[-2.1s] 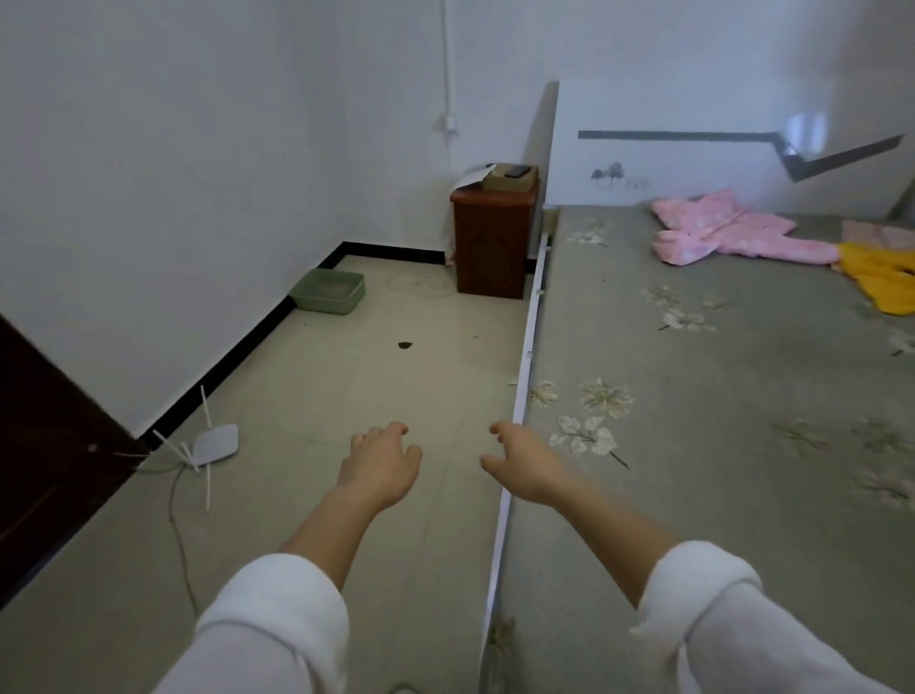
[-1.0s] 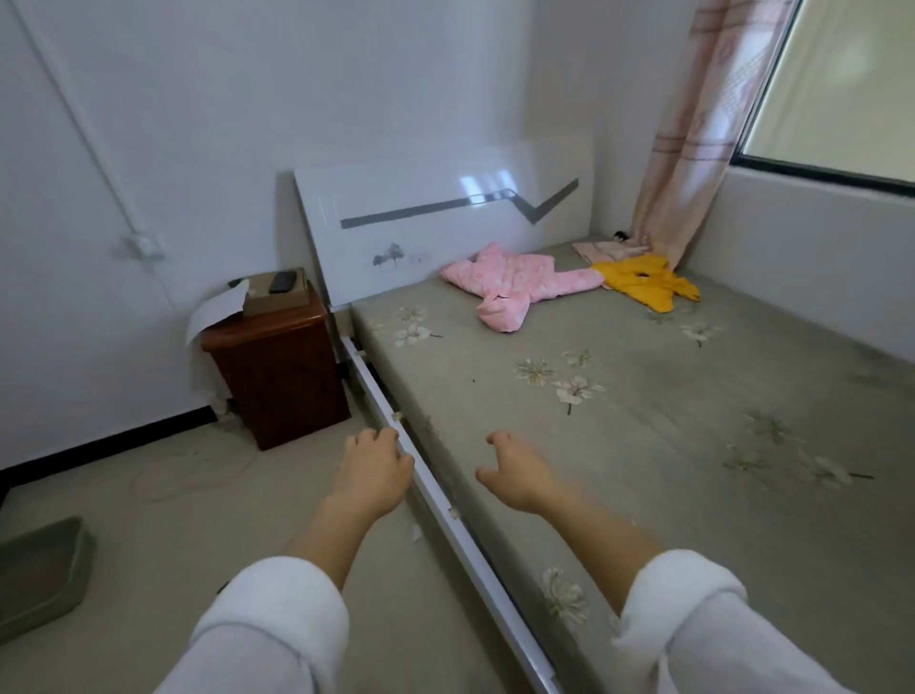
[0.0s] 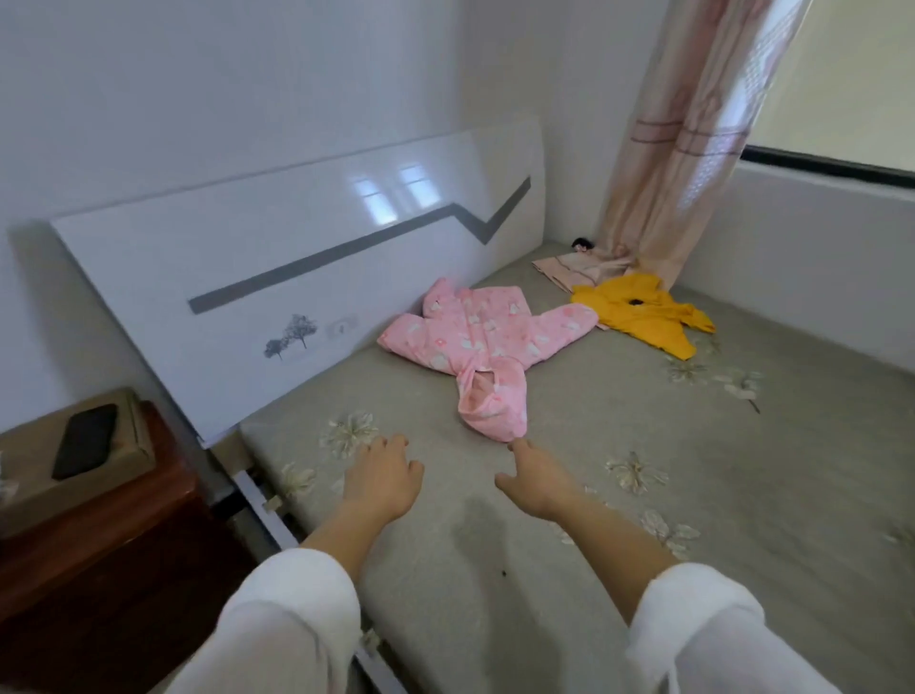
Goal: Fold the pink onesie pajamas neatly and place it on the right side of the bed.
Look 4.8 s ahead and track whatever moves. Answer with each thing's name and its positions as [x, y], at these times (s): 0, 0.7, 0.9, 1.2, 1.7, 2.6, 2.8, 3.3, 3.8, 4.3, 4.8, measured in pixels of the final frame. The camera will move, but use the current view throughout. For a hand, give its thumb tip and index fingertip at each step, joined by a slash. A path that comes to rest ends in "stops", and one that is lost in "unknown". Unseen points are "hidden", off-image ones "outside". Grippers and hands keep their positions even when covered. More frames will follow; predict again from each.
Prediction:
pink hooded onesie pajamas: [480, 336] [480, 336] [480, 336] [483, 354] [500, 458] [540, 516] [550, 533] [545, 526] [542, 522] [547, 534] [555, 538]
left hand: [415, 457]/[402, 438] [432, 420]/[439, 393] [452, 422]/[468, 402] [455, 429]/[460, 428] [443, 523]/[424, 513] [495, 524]/[504, 492] [508, 493]/[518, 474] [540, 528]/[555, 506] [539, 558]/[556, 526] [515, 499]/[516, 466] [454, 418]/[446, 411]
right hand: [495, 475]/[512, 444] [491, 429]/[506, 401] [502, 421]/[500, 395] [501, 430]/[501, 432] [466, 566]/[471, 556] [635, 600]/[655, 608] [640, 630]/[666, 660] [663, 627]/[678, 646] [589, 508]/[610, 493] [573, 528]/[588, 510] [537, 517]/[562, 502]

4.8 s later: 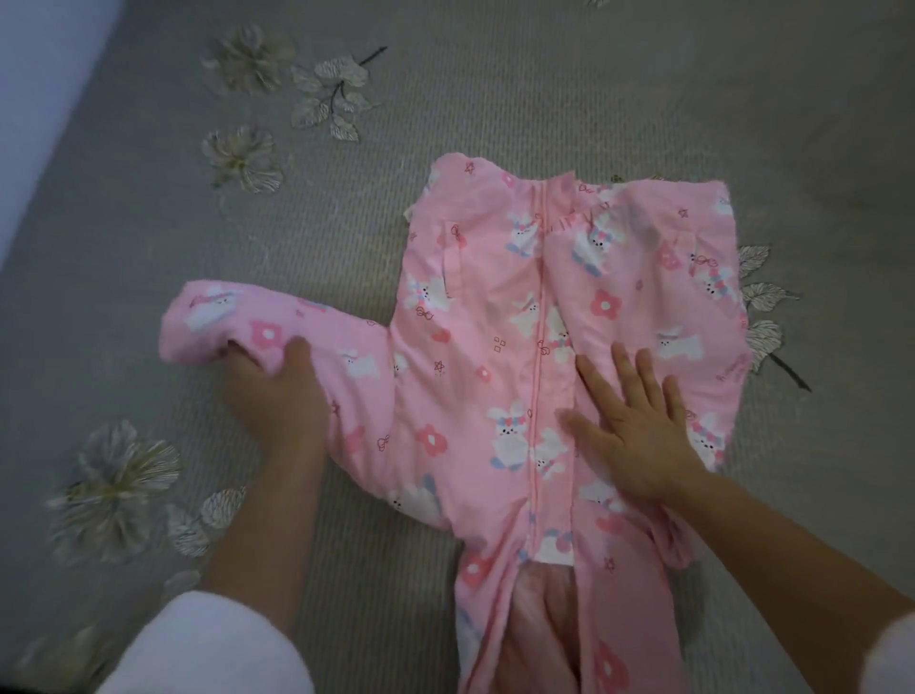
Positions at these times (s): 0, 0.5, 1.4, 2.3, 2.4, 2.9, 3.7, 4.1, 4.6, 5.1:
pink hooded onesie pajamas: [555, 372] [558, 366] [584, 416] [571, 332] [566, 328] [564, 322] [570, 333] [630, 513] [641, 443] [611, 383]
left hand: [291, 339]/[261, 330] [505, 375]/[504, 319] outside/[538, 690] [606, 370]/[632, 303] [577, 365]/[595, 294] [564, 366]/[573, 304] [507, 468]/[525, 417] [526, 617]/[523, 598] [610, 517]/[634, 429] [625, 399]/[619, 331]
right hand: [569, 413]/[584, 351] [583, 409]/[601, 342] outside [648, 288]/[653, 318] [653, 304]/[662, 282] [597, 408]/[604, 347] [634, 474]/[611, 434] [716, 610]/[654, 437] [698, 431]/[692, 403] [668, 289]/[683, 268]

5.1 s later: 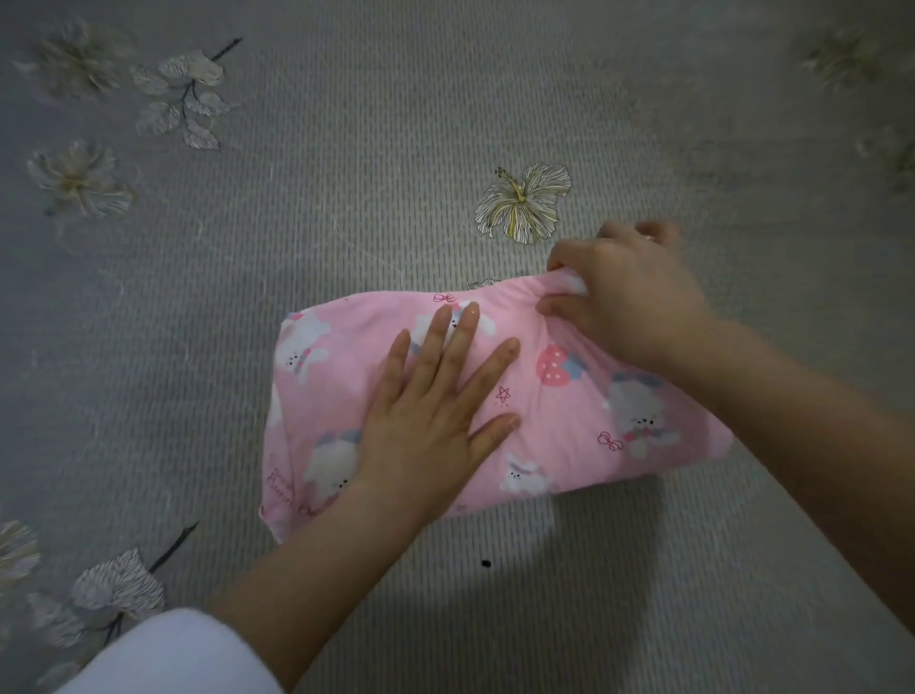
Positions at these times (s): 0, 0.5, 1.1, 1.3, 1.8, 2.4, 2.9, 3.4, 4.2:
pink hooded onesie pajamas: [489, 398] [494, 391] [481, 396] [483, 398] [520, 481] hidden hidden hidden outside
left hand: [506, 411]/[497, 340] [505, 389]/[490, 320] [420, 371]/[373, 313] [402, 387]/[281, 333] [422, 414]/[432, 327] unknown
right hand: [538, 293]/[553, 268] [544, 339]/[552, 288] [576, 352]/[656, 318] [572, 352]/[625, 347] [632, 478]/[684, 459] unknown

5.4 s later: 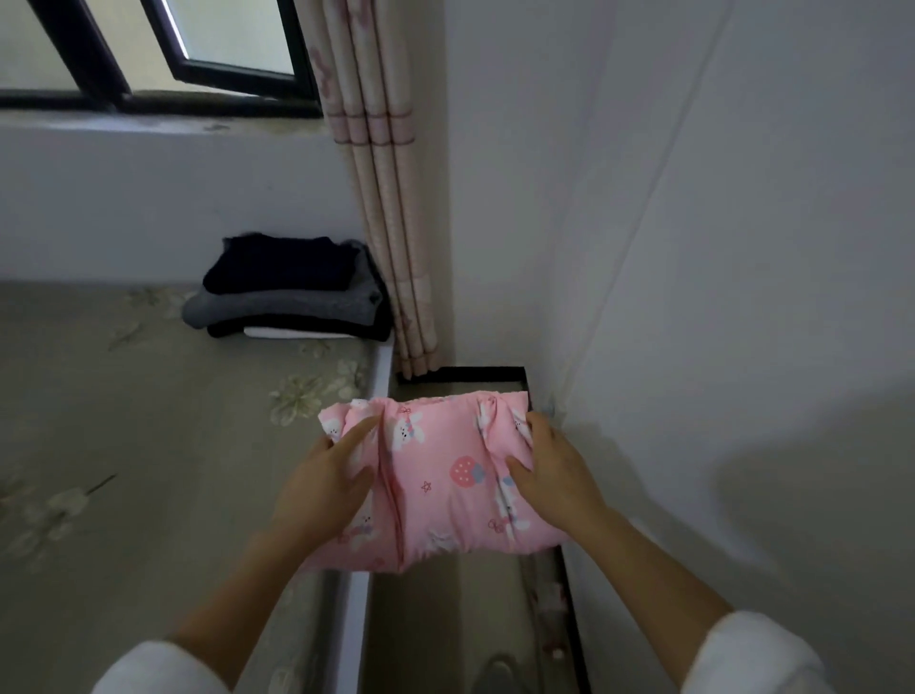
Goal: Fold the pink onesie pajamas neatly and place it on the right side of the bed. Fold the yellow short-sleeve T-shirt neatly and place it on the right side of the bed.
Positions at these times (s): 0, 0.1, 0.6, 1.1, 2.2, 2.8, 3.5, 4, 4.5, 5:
pink hooded onesie pajamas: [436, 479] [434, 437] [417, 305] [314, 240] [273, 236] [284, 258] [282, 243] [282, 243] hidden hidden
left hand: [369, 461]/[375, 410] [373, 422]/[376, 374] [369, 302]/[359, 270] [264, 237]/[260, 210] [258, 226]/[250, 225] [269, 248]/[259, 244] [268, 246]/[251, 242] [159, 412]/[121, 419] outside unknown
right hand: [508, 455]/[524, 414] [501, 413]/[513, 378] [460, 276]/[465, 256] [353, 223]/[361, 205] [296, 238]/[291, 222] [306, 260]/[307, 247] [312, 249]/[309, 235] [237, 385]/[217, 366] outside unknown

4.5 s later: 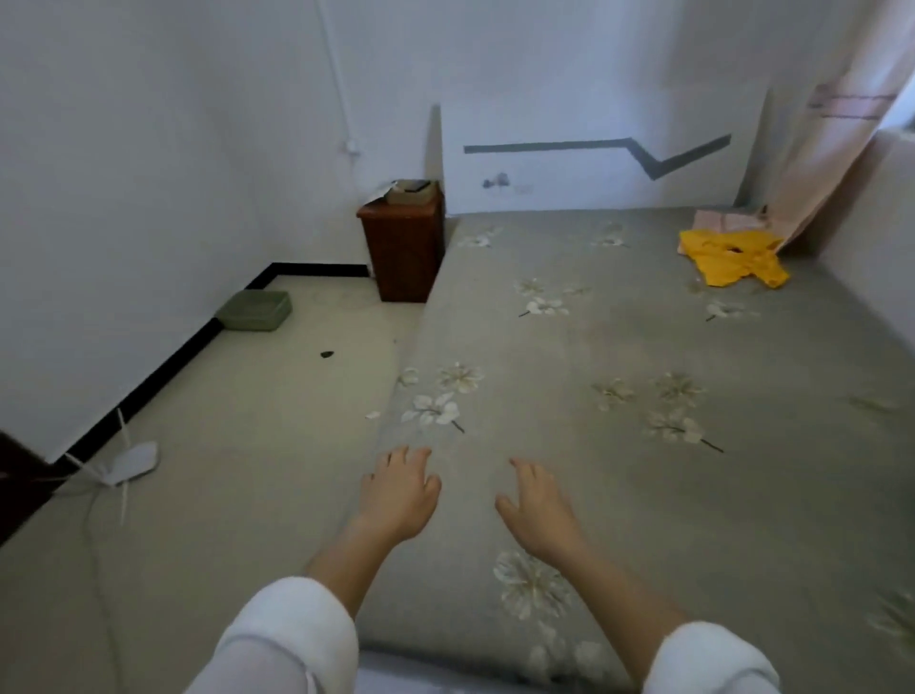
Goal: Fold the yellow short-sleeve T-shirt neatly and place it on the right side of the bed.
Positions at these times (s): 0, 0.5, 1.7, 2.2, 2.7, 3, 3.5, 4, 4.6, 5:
left hand: [433, 468]/[425, 445] [259, 405]/[260, 388] [347, 258]/[356, 257] [413, 204]/[421, 204] [452, 174]/[459, 175] [493, 178]/[501, 180] [538, 222]/[545, 224] [586, 243]/[596, 240] [609, 241]/[620, 238] [609, 243]/[620, 240]
right hand: [497, 489]/[512, 455] [315, 420]/[333, 391] [372, 285]/[395, 279] [432, 224]/[451, 220] [463, 199]/[480, 199] [503, 202]/[519, 204] [542, 236]/[556, 242] [583, 251]/[601, 257] [640, 254]/[656, 258] [683, 250]/[699, 250]

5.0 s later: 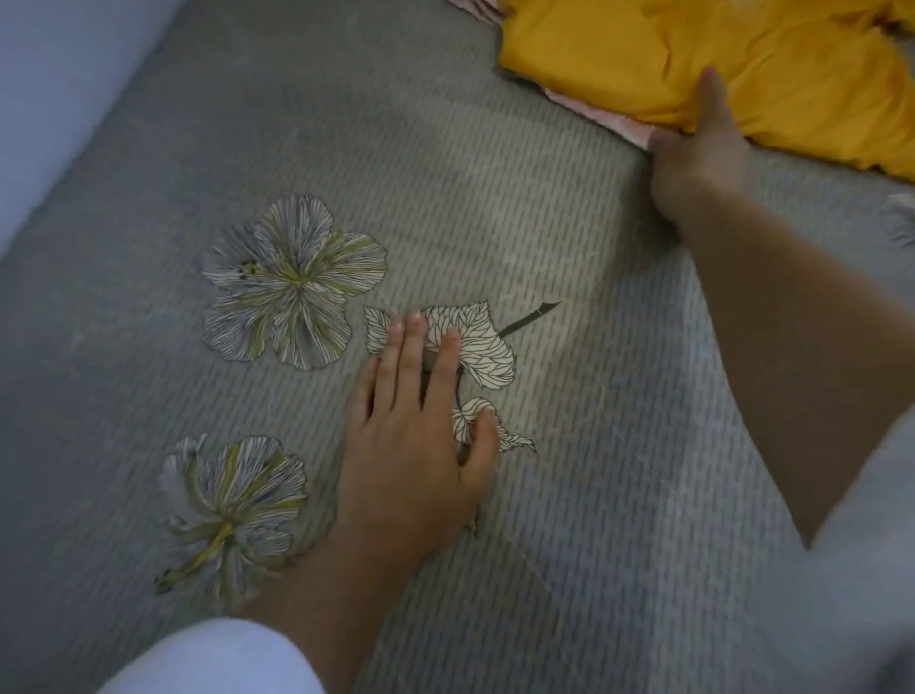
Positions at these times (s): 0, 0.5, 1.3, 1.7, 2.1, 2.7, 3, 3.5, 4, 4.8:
yellow short-sleeve T-shirt: [722, 64] [719, 123] [618, 458] outside outside outside outside outside hidden hidden
left hand: [487, 408]/[449, 326] [494, 410]/[453, 320] outside/[535, 690] outside unknown
right hand: [668, 124]/[713, 73] [699, 239]/[680, 260] outside outside unknown

